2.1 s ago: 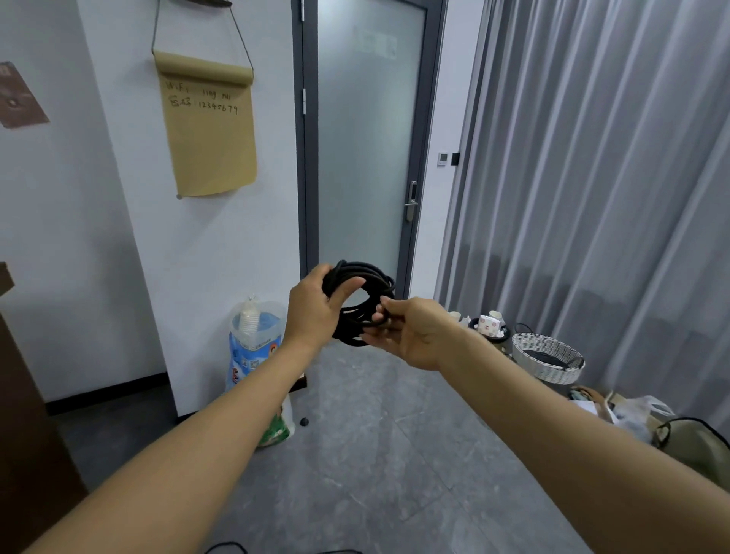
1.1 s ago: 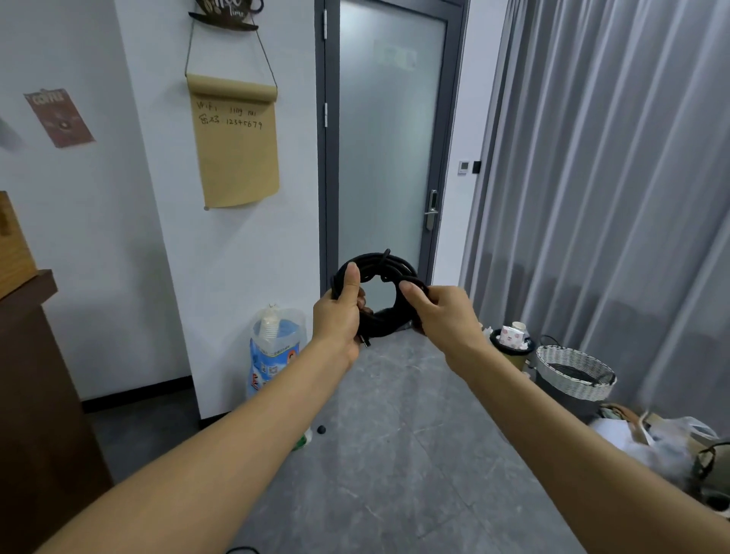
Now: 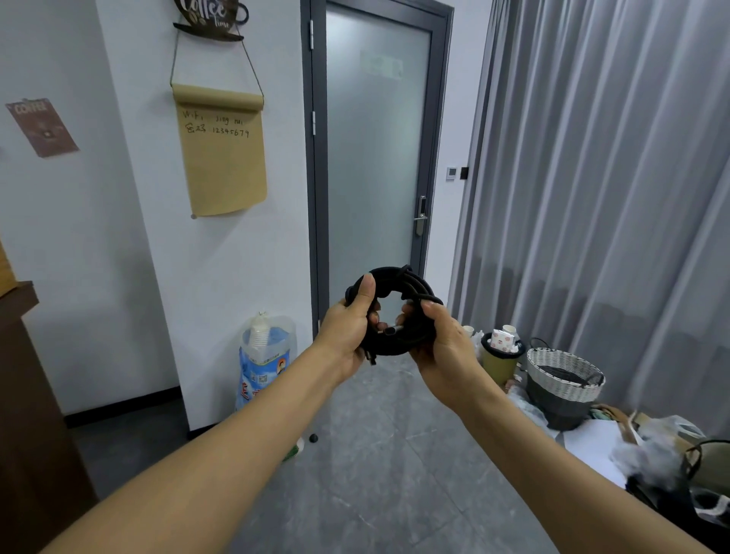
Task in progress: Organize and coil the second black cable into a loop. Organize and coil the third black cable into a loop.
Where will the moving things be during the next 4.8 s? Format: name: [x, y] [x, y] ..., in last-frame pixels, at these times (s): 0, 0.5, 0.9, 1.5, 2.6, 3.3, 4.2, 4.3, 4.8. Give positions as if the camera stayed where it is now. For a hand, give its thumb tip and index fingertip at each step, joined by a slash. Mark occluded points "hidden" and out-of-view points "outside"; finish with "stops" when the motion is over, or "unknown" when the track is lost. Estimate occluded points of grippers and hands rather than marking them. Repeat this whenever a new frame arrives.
coiled black cable: [391, 312] [386, 330] [394, 338] [388, 356] outside outside outside outside outside
left hand: [372, 274]/[379, 301] [371, 288]/[379, 313] [375, 301]/[384, 316] [368, 315]/[377, 335] outside outside outside outside outside
right hand: [418, 303]/[405, 304] [396, 325]/[388, 326] [393, 343]/[396, 334] [392, 355]/[395, 349] outside outside outside outside outside

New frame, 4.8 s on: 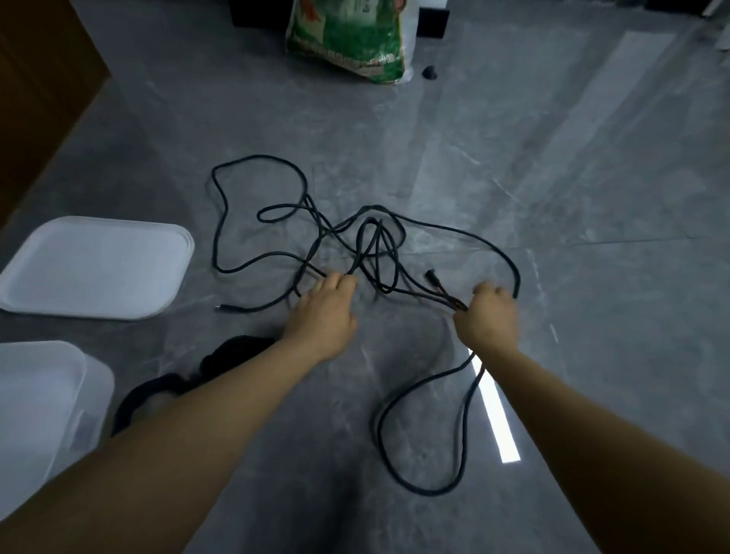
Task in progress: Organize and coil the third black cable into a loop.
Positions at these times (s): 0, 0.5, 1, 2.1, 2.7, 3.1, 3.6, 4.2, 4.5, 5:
long black cable: [371, 257] [380, 259] [459, 265] [435, 286] [427, 295] [447, 304] [462, 328] [449, 321] [449, 319] [452, 326]
left hand: [352, 304]/[354, 273] [347, 308]/[340, 265] [398, 259]/[426, 240] [403, 244]/[422, 240] [384, 253]/[398, 249] [355, 258]/[399, 254] [458, 274]/[436, 237] [378, 195]/[375, 213] [349, 225]/[359, 248] [400, 204]/[415, 213]
right hand: [462, 310]/[481, 291] [460, 327]/[464, 332] [592, 300]/[575, 297] [485, 283]/[461, 282] [445, 273]/[442, 276] [492, 252]/[507, 274] [482, 258]/[498, 285] [510, 246]/[522, 278] [579, 253]/[566, 283] [522, 265]/[525, 282]

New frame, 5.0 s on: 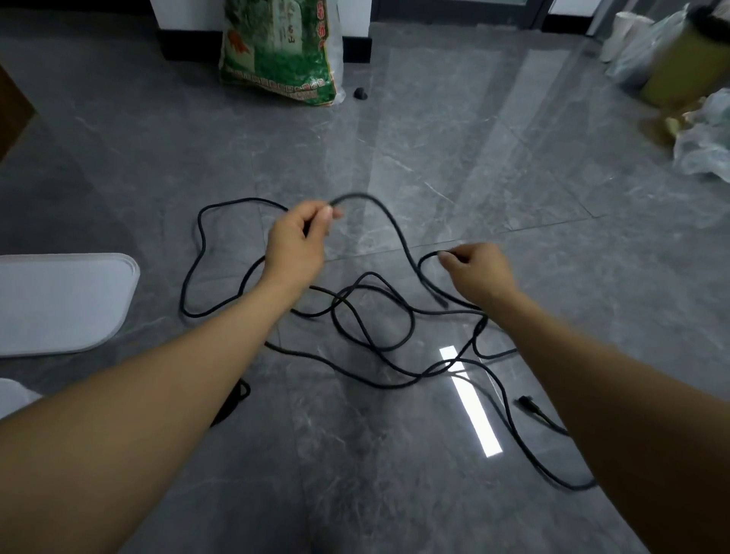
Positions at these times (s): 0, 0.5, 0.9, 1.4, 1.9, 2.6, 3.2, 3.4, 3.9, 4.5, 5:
long black cable: [386, 308] [385, 315] [398, 320] [398, 324] [405, 330] [402, 319] [404, 327] [401, 322] [381, 329] [359, 323] [361, 326]
left hand: [325, 205]/[341, 213] [377, 246]/[341, 185] [390, 266]/[367, 197] [381, 226]/[375, 250] [430, 274]/[427, 246] [394, 239]/[403, 214] [375, 248]/[386, 231] [381, 256]/[376, 258] [367, 205]/[378, 211] [361, 184]/[383, 198] [358, 194]/[380, 212]
right hand: [441, 249]/[449, 265] [426, 239]/[421, 272] [412, 236]/[411, 269] [426, 237]/[414, 267] [425, 237]/[422, 267] [419, 239]/[417, 255] [404, 264]/[387, 284] [429, 233]/[406, 256] [422, 251]/[422, 274] [420, 273]/[440, 261] [391, 223]/[387, 235]

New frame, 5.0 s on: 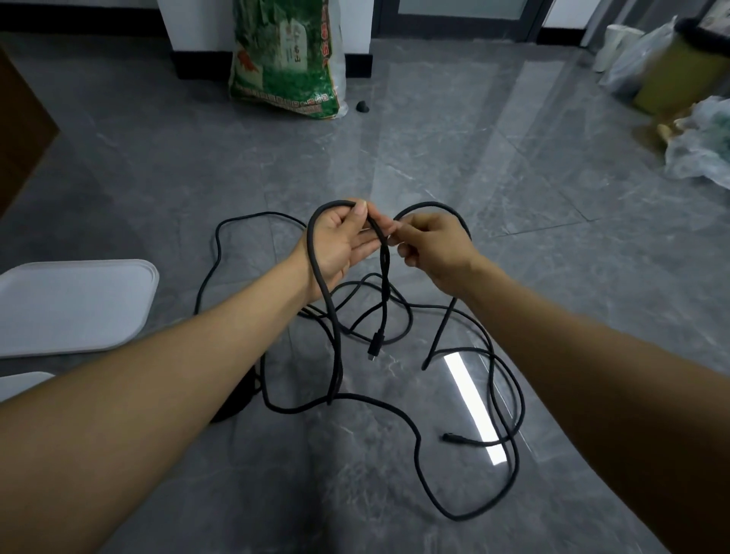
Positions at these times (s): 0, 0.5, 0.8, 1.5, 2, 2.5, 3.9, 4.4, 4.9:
long black cable: [367, 320] [374, 319] [378, 323] [469, 197] hidden hidden hidden hidden hidden
left hand: [364, 200]/[383, 215] [343, 160]/[363, 171] [372, 195]/[381, 206] outside/[411, 24] unknown
right hand: [393, 226]/[389, 237] [456, 262]/[458, 273] [423, 234]/[418, 258] outside/[537, 9] unknown

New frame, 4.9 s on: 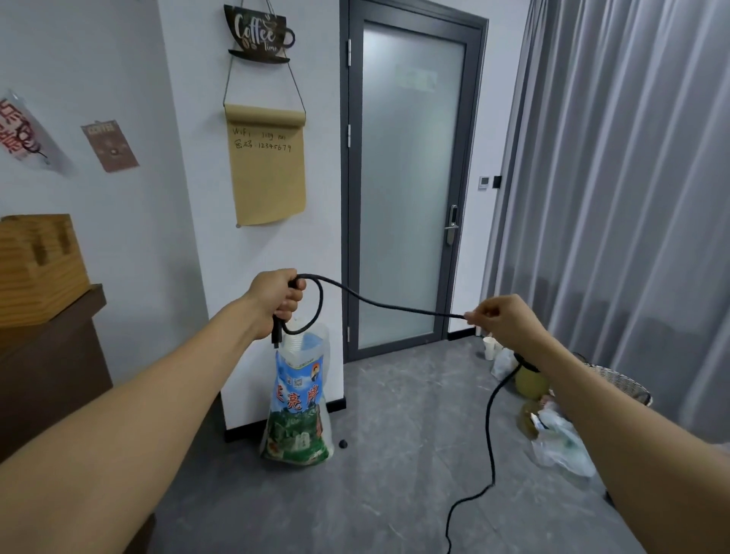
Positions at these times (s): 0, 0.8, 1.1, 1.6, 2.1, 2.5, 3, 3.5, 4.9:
long black cable: [342, 297] [387, 307] [389, 322] [334, 301] [315, 293] [351, 299] [326, 316] [302, 275] [271, 305]
left hand: [293, 277]/[299, 284] [375, 260]/[385, 284] [380, 265]/[375, 296] [302, 262]/[291, 285] [285, 239]/[289, 272] [337, 250]/[350, 278] [327, 272]/[301, 292] [278, 233]/[276, 257] [264, 268]/[240, 284]
right hand: [465, 313]/[471, 325] [392, 253]/[392, 263] [387, 261]/[393, 296] [404, 301]/[406, 318] [371, 311]/[368, 323] [348, 271]/[345, 283] [422, 297]/[441, 316] [422, 306]/[408, 305] [435, 299]/[436, 311]

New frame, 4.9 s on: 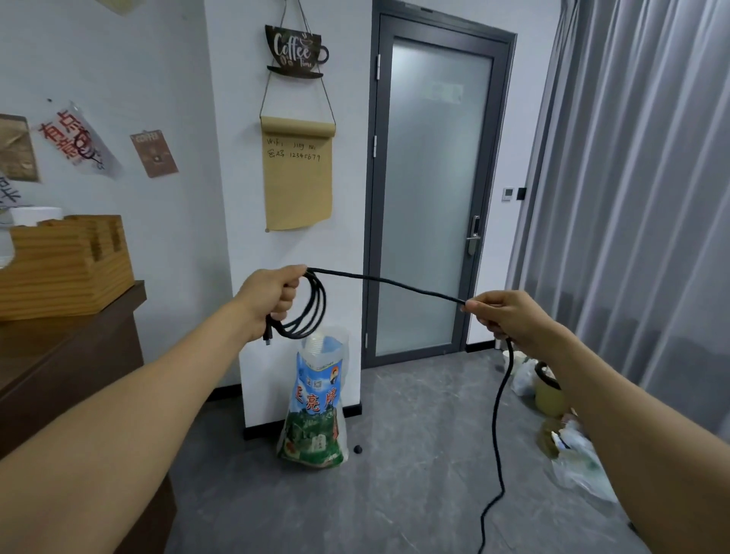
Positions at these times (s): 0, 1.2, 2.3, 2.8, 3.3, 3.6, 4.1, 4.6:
long black cable: [310, 303] [382, 317] [369, 339] [299, 290] [342, 292] [364, 317] [371, 329] [371, 325]
left hand: [305, 268]/[285, 281] [392, 268]/[386, 299] [382, 291]/[363, 310] [277, 250]/[274, 270] [337, 252]/[338, 280] [360, 259]/[359, 296] [381, 279]/[368, 298] [367, 264]/[364, 297]
right hand: [463, 303]/[463, 315] [379, 297]/[400, 291] [394, 286]/[404, 304] [448, 309]/[441, 312] [354, 296]/[346, 300] [358, 286]/[354, 297] [370, 276]/[377, 286] [381, 275]/[393, 287]

